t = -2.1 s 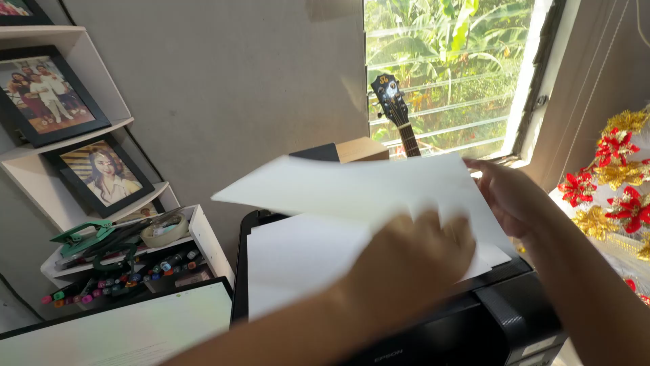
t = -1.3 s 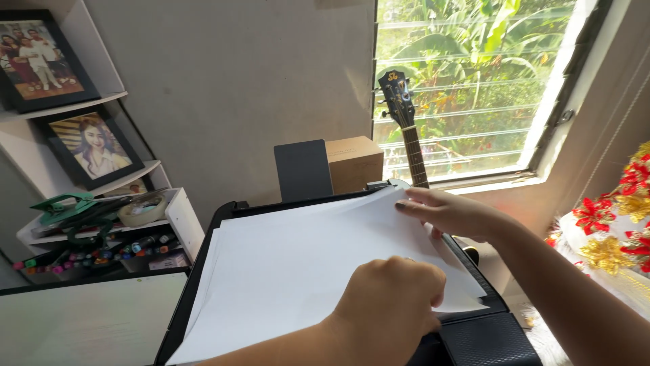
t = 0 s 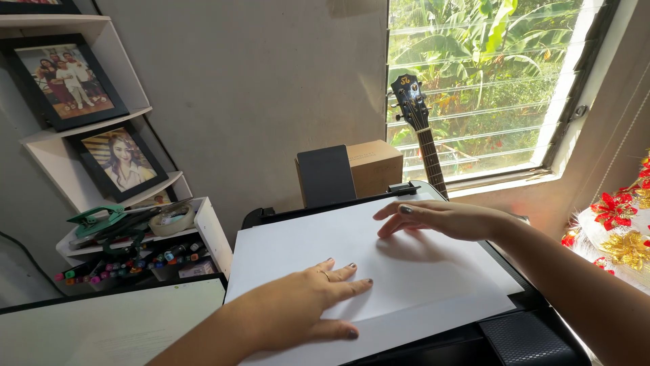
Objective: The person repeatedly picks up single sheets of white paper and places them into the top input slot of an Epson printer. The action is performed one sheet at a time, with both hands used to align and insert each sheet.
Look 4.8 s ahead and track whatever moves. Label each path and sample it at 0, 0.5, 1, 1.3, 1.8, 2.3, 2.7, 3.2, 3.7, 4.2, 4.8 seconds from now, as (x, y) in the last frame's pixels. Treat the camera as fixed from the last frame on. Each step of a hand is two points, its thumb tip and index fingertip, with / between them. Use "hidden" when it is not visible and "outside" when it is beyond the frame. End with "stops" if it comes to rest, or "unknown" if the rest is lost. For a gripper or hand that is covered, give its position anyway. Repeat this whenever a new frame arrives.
white paper sheet: (355, 259) (354, 220) (322, 115) (314, 85) (319, 99) (326, 136) (325, 140) (327, 152) (328, 157) stops
left hand: (355, 337)/(365, 286) (321, 251)/(334, 243) (264, 118)/(270, 124) (271, 122)/(274, 114) (271, 130)/(270, 132) (281, 162)/(282, 168) (282, 169)/(280, 171) (288, 185)/(277, 171) (287, 189)/(277, 179) (277, 169)/(251, 143) (329, 257)/(325, 256)
right hand: (403, 206)/(380, 220) (444, 134)/(418, 134) (399, 116)/(378, 119) (380, 109)/(379, 96) (373, 128)/(375, 132) (378, 152)/(378, 157) (378, 153)/(379, 159) (377, 167)/(378, 169) (375, 174)/(379, 173) (373, 161)/(385, 144) (374, 310)/(358, 295)

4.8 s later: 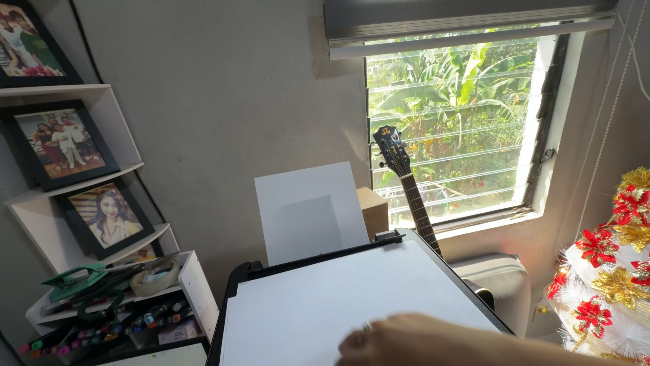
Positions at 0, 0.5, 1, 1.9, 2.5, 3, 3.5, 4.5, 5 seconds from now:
white paper sheet: (350, 303) (350, 303) (355, 320) (320, 179) (295, 160) (300, 174) (302, 175) (310, 193) (310, 204)
left hand: (312, 317)/(309, 315) (334, 356)/(331, 351) (337, 359)/(335, 355) (231, 216)/(240, 221) (264, 206)/(262, 189) (262, 212)/(257, 205) (262, 218)/(262, 214) (266, 237)/(266, 230) (267, 230)/(255, 212)

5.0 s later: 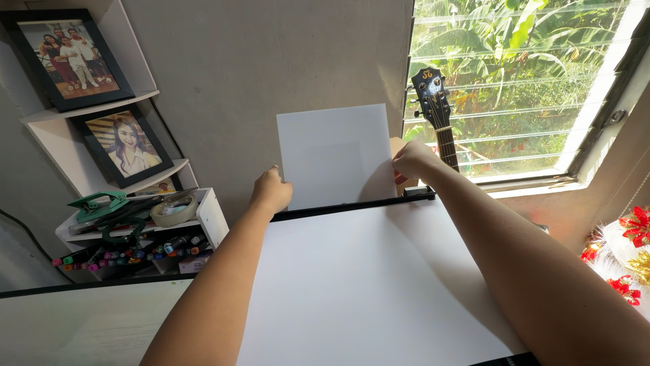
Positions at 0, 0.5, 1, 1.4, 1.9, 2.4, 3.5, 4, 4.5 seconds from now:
white paper sheet: (366, 285) (366, 285) (385, 294) (379, 307) (367, 219) (342, 100) (345, 132) (346, 142) (342, 147)
left hand: (284, 186)/(272, 165) (279, 163)/(266, 139) outside/(343, 330) outside (279, 218)/(205, 141) (300, 163)/(282, 146) (290, 168)/(281, 150) (289, 172)/(287, 165) (290, 180)/(284, 182)
right hand: (398, 165)/(393, 167) (400, 152)/(400, 144) (379, 121)/(374, 122) (326, 308)/(314, 260) (395, 211)/(402, 214) (414, 72)/(405, 68) (399, 129)/(398, 124) (401, 140)/(399, 142) (396, 145)/(398, 144)

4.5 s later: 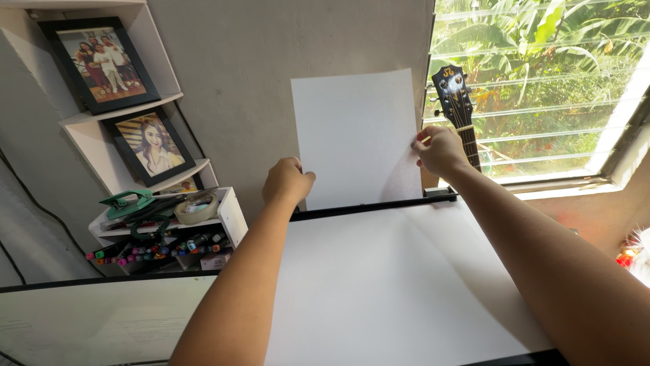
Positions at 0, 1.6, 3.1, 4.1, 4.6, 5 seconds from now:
white paper sheet: (359, 145) (343, 170) stops
white paper sheet: (396, 285) (396, 285) (394, 336) (379, 170) (359, 117) (359, 97)
left hand: (307, 178)/(301, 179) (178, 59)/(175, 48) outside (279, 358)/(254, 335) (311, 361)/(312, 342) (284, 279)/(276, 250)
right hand: (414, 143)/(416, 142) outside/(357, 300) outside (442, 171)/(441, 170) (431, 81)/(427, 81) (412, 94)/(411, 92)

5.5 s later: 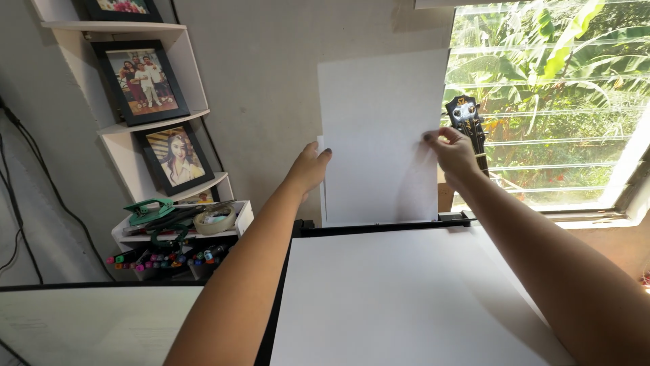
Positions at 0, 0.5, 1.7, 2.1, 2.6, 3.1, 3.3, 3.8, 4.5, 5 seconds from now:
white paper sheet: (379, 144) (383, 152) (368, 186) (374, 178) (373, 181) (373, 204) stops
left hand: (328, 152)/(316, 145) (336, 153)/(322, 143) (328, 187)/(310, 185) (313, 176)/(314, 172) (324, 189)/(320, 187) (325, 259)/(327, 234) (316, 266)/(317, 230) outside/(334, 357) outside/(336, 361) outside
right hand: (426, 135)/(426, 135) (423, 150)/(422, 148) (418, 174)/(424, 174) (422, 158)/(423, 158) (417, 173)/(418, 178) (395, 188)/(394, 186) (397, 248)/(397, 237) outside/(402, 353) outside/(401, 362) outside

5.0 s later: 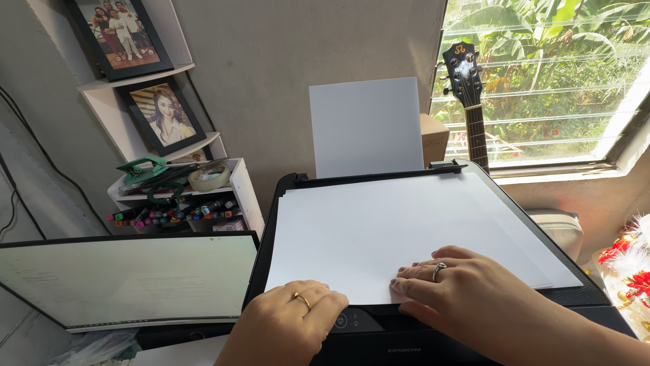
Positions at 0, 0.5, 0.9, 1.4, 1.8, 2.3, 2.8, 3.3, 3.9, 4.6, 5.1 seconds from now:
white paper sheet: (401, 236) (404, 236) (406, 224) (392, 93) (393, 59) (374, 66) (376, 95) (371, 105) (372, 112) (369, 123) (366, 135)
left hand: (331, 306)/(332, 299) (322, 307)/(330, 287) (330, 270)/(328, 264) (325, 158)/(214, 101) (338, 111)/(337, 110) (315, 96)/(314, 93) (320, 120)/(314, 105) (320, 132)/(314, 117) (317, 117)/(316, 119) (318, 145)/(313, 146) (315, 158)/(304, 144)
right hand: (406, 312)/(400, 298) (418, 307)/(399, 290) (401, 295)/(390, 266) (462, 96)/(468, 104) (477, 26)/(467, 30) (435, 52)/(437, 58) (429, 96)/(429, 89) (424, 112)/(417, 114) (420, 110)/(415, 116) (420, 131)/(421, 134) (422, 135)/(423, 136)

